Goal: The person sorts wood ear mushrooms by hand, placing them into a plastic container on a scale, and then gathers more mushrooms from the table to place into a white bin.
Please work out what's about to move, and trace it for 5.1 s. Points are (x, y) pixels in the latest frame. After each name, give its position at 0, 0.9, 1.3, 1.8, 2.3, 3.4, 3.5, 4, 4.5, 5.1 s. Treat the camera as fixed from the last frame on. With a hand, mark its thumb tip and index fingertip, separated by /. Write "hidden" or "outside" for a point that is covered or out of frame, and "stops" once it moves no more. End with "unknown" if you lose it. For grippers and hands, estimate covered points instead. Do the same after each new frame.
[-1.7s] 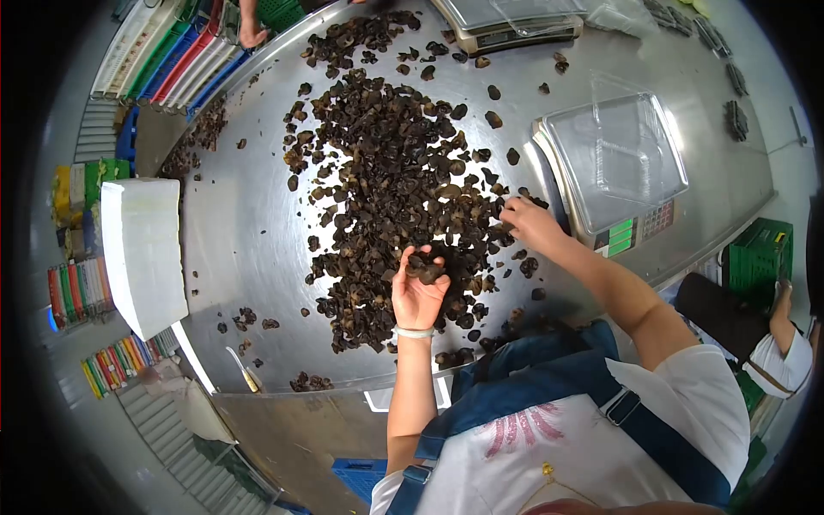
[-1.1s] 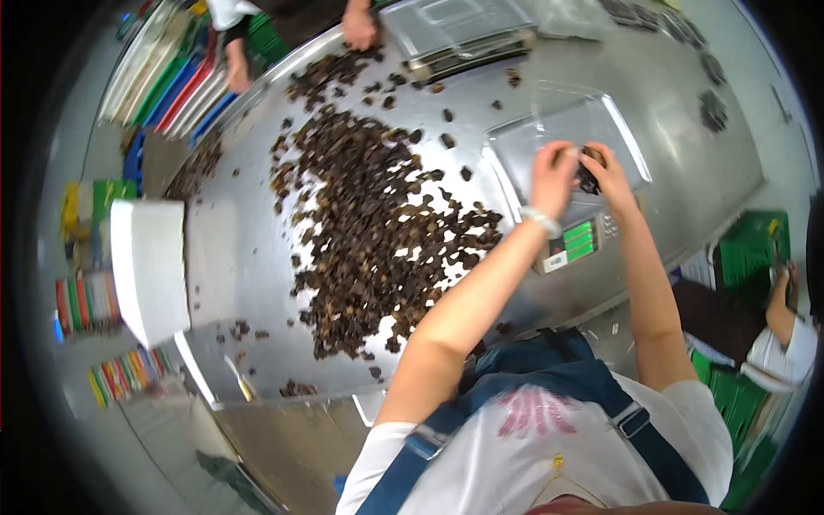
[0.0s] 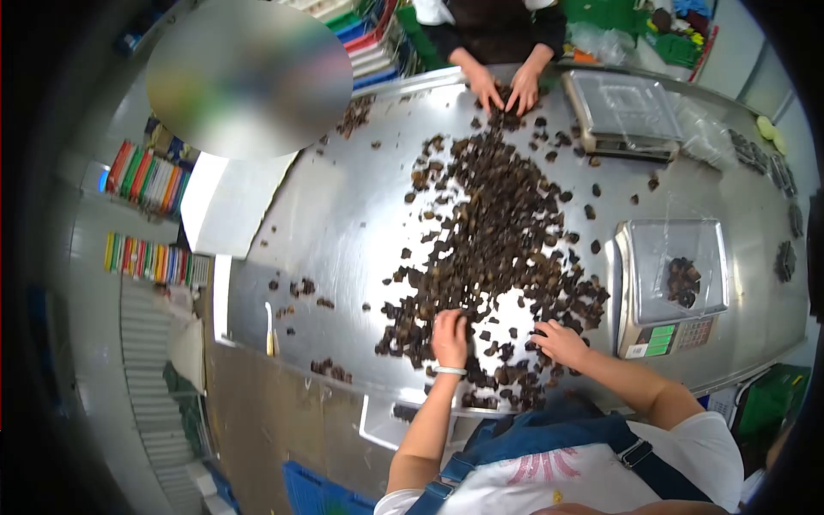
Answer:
handful of wood ear mushrooms: hidden (526, 332) (582, 331) (691, 284) (691, 282) hidden hidden hidden hidden hidden
handful of wood ear mushrooms: hidden hidden hidden hidden hidden hidden hidden (589, 314) (656, 313) (687, 285)
left hand: (463, 319)/(458, 312) (518, 326)/(520, 321) (582, 317)/(585, 312) (678, 297)/(687, 264) (580, 353)/(590, 355) (541, 333)/(548, 330) (544, 340)/(546, 333) (577, 336)/(588, 307) (653, 319)/(660, 298) (667, 300)/(673, 284)
right hand: (542, 349)/(534, 340) (520, 345)/(517, 331) (624, 329)/(621, 318) (705, 310)/(709, 286) (618, 365)/(613, 356) (566, 321)/(563, 303) (581, 296)/(575, 284) (599, 337)/(599, 315) (663, 321)/(671, 304) (700, 308)/(706, 298)

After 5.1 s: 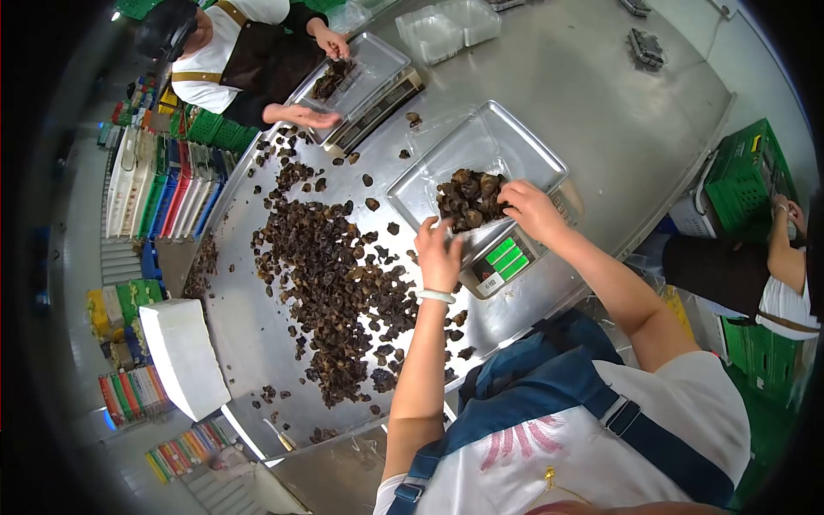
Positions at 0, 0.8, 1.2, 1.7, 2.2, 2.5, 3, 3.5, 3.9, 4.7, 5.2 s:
clear plastic clamshell container: (471, 196) (471, 196) (471, 196) (471, 196) (469, 198) (471, 195) (471, 207) (615, 93) (634, 71) stops
clear plastic clamshell container: hidden hidden hidden hidden hidden hidden hidden hidden hidden (469, 185) (443, 193)
left hand: (455, 239)/(448, 221) (362, 215)/(353, 203) (385, 192)/(373, 180) (397, 251)/(391, 243) (421, 190)/(410, 183) (431, 179)/(414, 162) (449, 244)/(442, 238) (438, 206)/(438, 202) (414, 274)/(414, 270) (378, 369)/(367, 370) (337, 372)/(325, 375)
right hand: (508, 212)/(503, 199) (550, 181)/(547, 177) (543, 189)/(540, 185) (561, 223)/(559, 219) (509, 230)/(501, 201) (540, 192)/(538, 179) (519, 211)/(517, 200) (583, 107)/(579, 102) (460, 41)/(451, 39) (514, 194)/(499, 193) (383, 344)/(365, 348)

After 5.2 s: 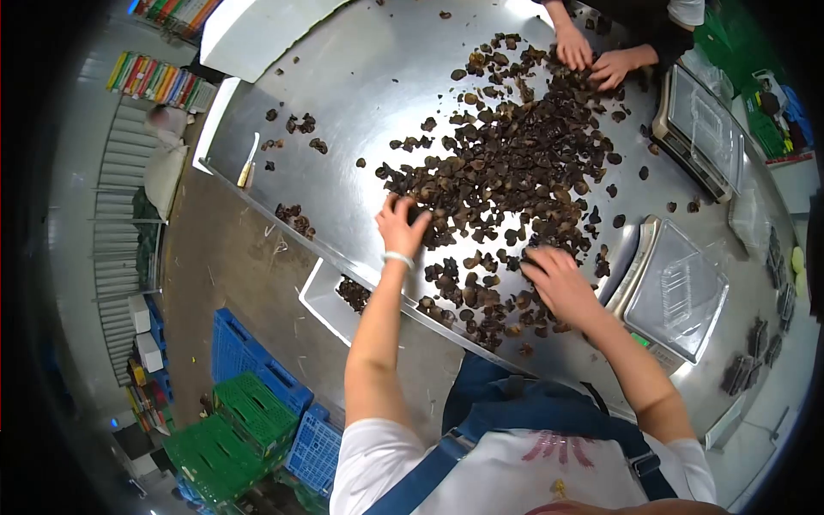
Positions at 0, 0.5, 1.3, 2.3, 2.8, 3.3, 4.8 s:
handful of wood ear mushrooms: hidden hidden hidden hidden (404, 191) (403, 188) (684, 301)
left hand: (428, 216)/(411, 200) (410, 186)/(400, 162) (403, 217)/(395, 193) (371, 233)/(360, 189) (384, 223)/(362, 182) (406, 207)/(397, 173) (673, 318)/(689, 287)
right hand: (542, 286)/(529, 267) (437, 181)/(430, 157) (435, 197)/(430, 177) (440, 176)/(426, 153) (447, 176)/(425, 145) (412, 198)/(400, 169) (683, 329)/(703, 317)

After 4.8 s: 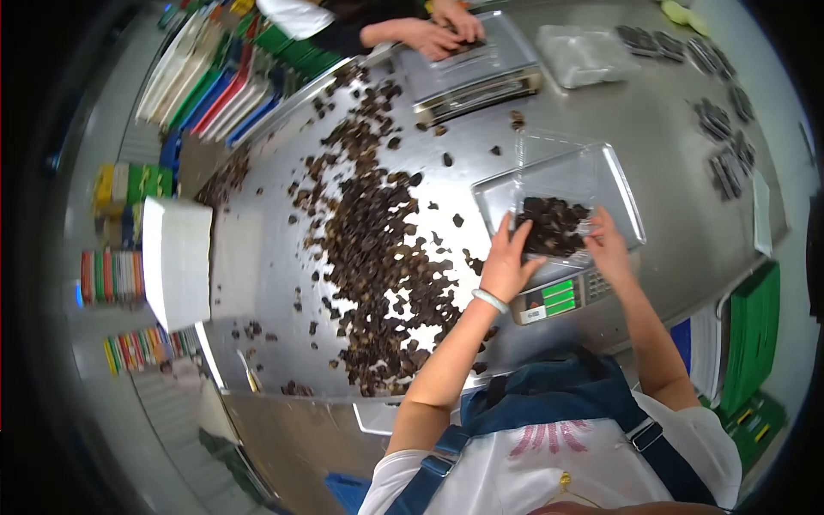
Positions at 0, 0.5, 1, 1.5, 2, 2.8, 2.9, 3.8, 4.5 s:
clear plastic clamshell container: (554, 225) (557, 225) (557, 225) (557, 225) (557, 225) (557, 225) (557, 225) (557, 225) (585, 213)
handful of wood ear mushrooms: hidden hidden (384, 197) (475, 215) (561, 232) hidden hidden hidden hidden
left hand: (542, 259)/(528, 222) (400, 242)/(396, 228) (355, 228)/(347, 221) (378, 213)/(382, 213) (542, 244)/(545, 221) (512, 218)/(511, 208) (555, 229)/(555, 216) (512, 172)/(514, 167) (562, 250)/(547, 218)
right hand: (586, 240)/(599, 207) (412, 232)/(396, 214) (384, 203)/(382, 191) (469, 218)/(466, 209) (582, 248)/(579, 215) (622, 274)/(619, 266) (621, 272)/(617, 265) (624, 248)/(618, 243) (636, 253)/(639, 246)

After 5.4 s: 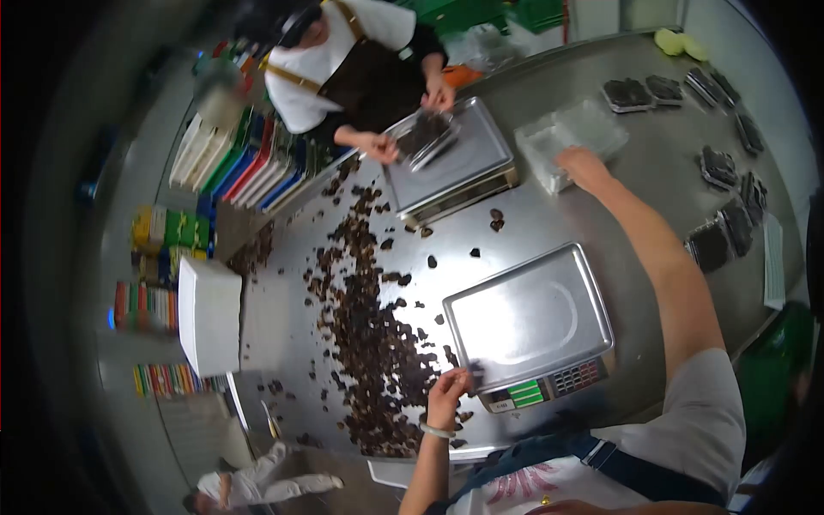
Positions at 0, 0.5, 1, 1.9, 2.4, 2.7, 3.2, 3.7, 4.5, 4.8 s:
handful of wood ear mushrooms: hidden hidden hidden hidden hidden (353, 409) (356, 429) (372, 438) (449, 386) (529, 311)
small bunch of wood ear mushrooms: hidden hidden hidden hidden hidden (392, 385) (391, 402) (411, 419) (500, 368) (537, 319)
left hand: (463, 378)/(464, 372) (432, 412)/(425, 405) (377, 424)/(359, 419) (371, 397)/(360, 382) (370, 402)/(360, 390) (348, 409)/(345, 403) (358, 431)/(353, 424) (366, 435)/(366, 427) (437, 386)/(440, 370) (531, 328)/(514, 306)
right hand: (568, 169)/(566, 167) (558, 350)/(550, 348) (423, 424)/(402, 415) (381, 396)/(367, 388) (384, 397)/(372, 388) (387, 390)/(384, 382) (392, 409)/(387, 400) (406, 417)/(401, 407) (493, 372)/(493, 364) (531, 324)/(533, 305)

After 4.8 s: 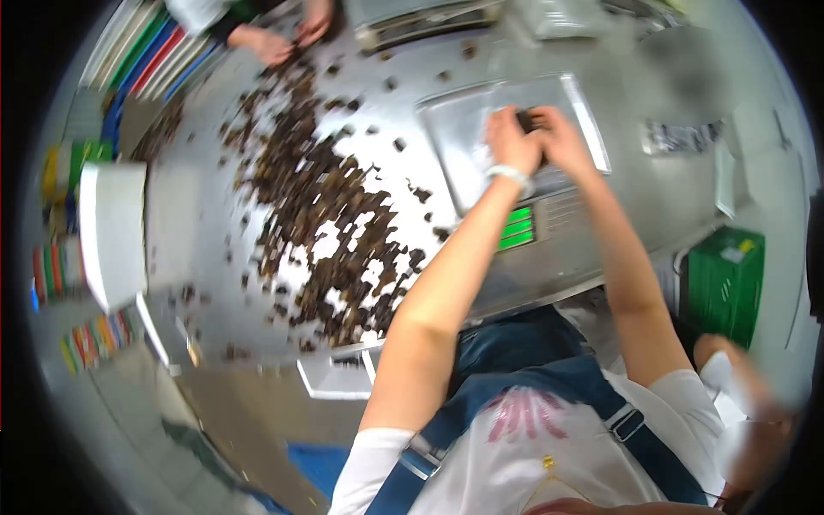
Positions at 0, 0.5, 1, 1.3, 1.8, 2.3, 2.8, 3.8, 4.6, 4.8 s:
handful of wood ear mushrooms: hidden hidden hidden (379, 291) (374, 284) (346, 241) (313, 254) (300, 227) (314, 234) (317, 234)
left hand: (534, 136)/(512, 111) (382, 238)/(375, 223) (358, 245)/(375, 235) (373, 270)/(382, 267) (380, 271)/(382, 265) (354, 242)/(344, 238) (300, 242)/(306, 237) (292, 217)/(294, 212) (306, 223)/(309, 219) (307, 222)/(311, 217)
right hand: (532, 134)/(531, 114) (421, 253)/(421, 239) (379, 268)/(378, 258) (423, 264)/(422, 247) (392, 228)/(383, 210) (343, 202)/(330, 196) (310, 207)/(298, 195) (345, 139)/(332, 126) (323, 146)/(320, 138) (324, 129)/(324, 123)

